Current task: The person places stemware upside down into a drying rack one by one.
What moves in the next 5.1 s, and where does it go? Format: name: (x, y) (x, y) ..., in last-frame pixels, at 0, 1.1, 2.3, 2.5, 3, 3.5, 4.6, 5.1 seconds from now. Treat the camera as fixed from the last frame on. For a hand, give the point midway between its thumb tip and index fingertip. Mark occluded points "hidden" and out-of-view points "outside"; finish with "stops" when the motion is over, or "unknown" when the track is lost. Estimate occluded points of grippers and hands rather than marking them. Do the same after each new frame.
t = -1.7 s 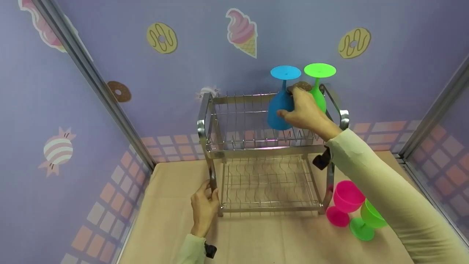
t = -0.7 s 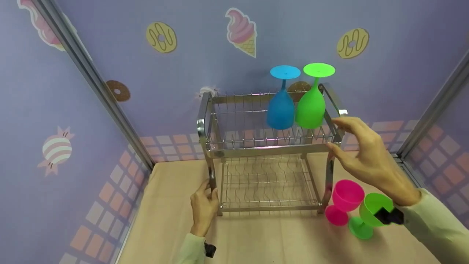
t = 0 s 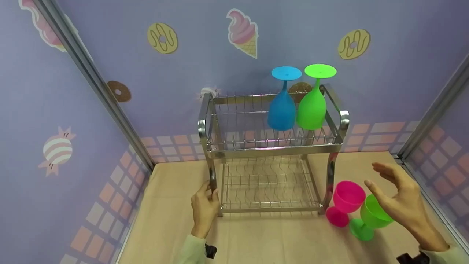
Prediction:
green plastic goblet: (373, 216) (373, 216) (377, 214) (378, 213) (387, 212) (393, 205) (325, 197) (310, 196)
left hand: (213, 182) (212, 183) (212, 183) (212, 183) (213, 184) (211, 181) (251, 189) (268, 191)
right hand: (367, 170) (384, 214) (369, 212) (371, 211) (379, 209) (385, 205) (325, 196) (309, 194)

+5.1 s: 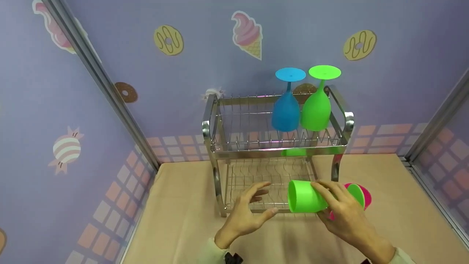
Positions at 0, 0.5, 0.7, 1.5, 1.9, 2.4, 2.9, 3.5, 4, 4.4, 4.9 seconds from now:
green plastic goblet: (312, 197) (301, 198) (300, 199) (293, 197) (287, 195) (291, 195) (296, 196) (298, 195) (295, 186) (289, 171) (278, 147)
left hand: (272, 192) (279, 193) (280, 193) (270, 193) (264, 192) (266, 193) (270, 195) (271, 194) (232, 184) (215, 183) (218, 181)
right hand: (312, 195) (299, 198) (298, 199) (300, 205) (300, 211) (297, 196) (297, 189) (298, 188) (296, 179) (290, 164) (275, 143)

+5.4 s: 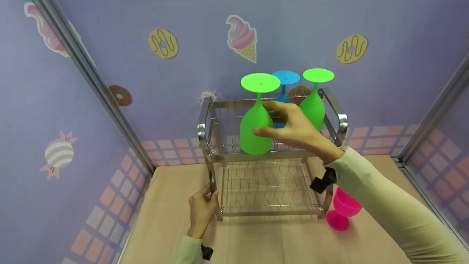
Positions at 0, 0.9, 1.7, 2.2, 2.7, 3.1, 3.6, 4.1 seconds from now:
green plastic goblet: (256, 124) (250, 103) (248, 110) (249, 110) (249, 111) stops
right hand: (252, 118) (245, 94) (245, 103) (246, 103) (249, 103) (256, 107) (290, 131) (323, 158)

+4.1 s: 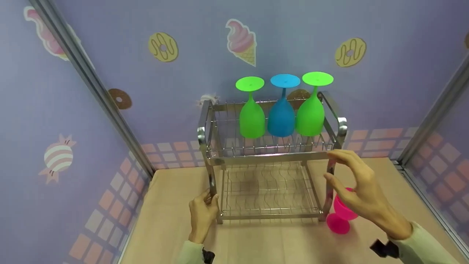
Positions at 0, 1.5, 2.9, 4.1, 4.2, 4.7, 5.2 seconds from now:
pink plastic goblet: (344, 208) (344, 208) (346, 206) (346, 210) (341, 212) (318, 212) (312, 206)
left hand: (214, 189) (214, 190) (214, 190) (211, 192) (211, 193) (224, 196) (241, 198)
right hand: (323, 161) (359, 214) (341, 206) (346, 207) (344, 207) (324, 205) (314, 203)

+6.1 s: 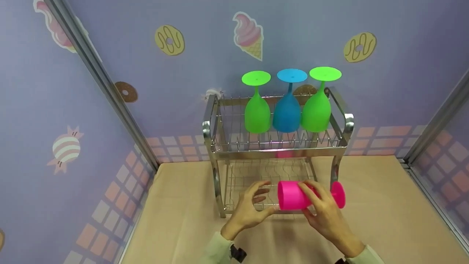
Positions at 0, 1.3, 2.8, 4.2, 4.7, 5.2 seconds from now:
pink plastic goblet: (300, 196) (287, 192) (293, 189) (281, 186) (258, 171) (237, 145)
left hand: (272, 190) (270, 186) (272, 187) (215, 180) (217, 183) (218, 183)
right hand: (298, 194) (289, 192) (294, 184) (276, 179) (252, 166) (231, 140)

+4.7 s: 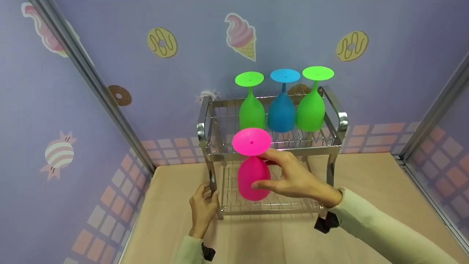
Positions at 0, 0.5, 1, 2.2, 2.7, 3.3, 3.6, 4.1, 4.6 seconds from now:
pink plastic goblet: (253, 172) (231, 147) (219, 112) (219, 109) (220, 113) stops
right hand: (247, 167) (225, 141) (214, 106) (216, 103) (217, 107) (219, 106) (218, 108) (222, 128) unknown

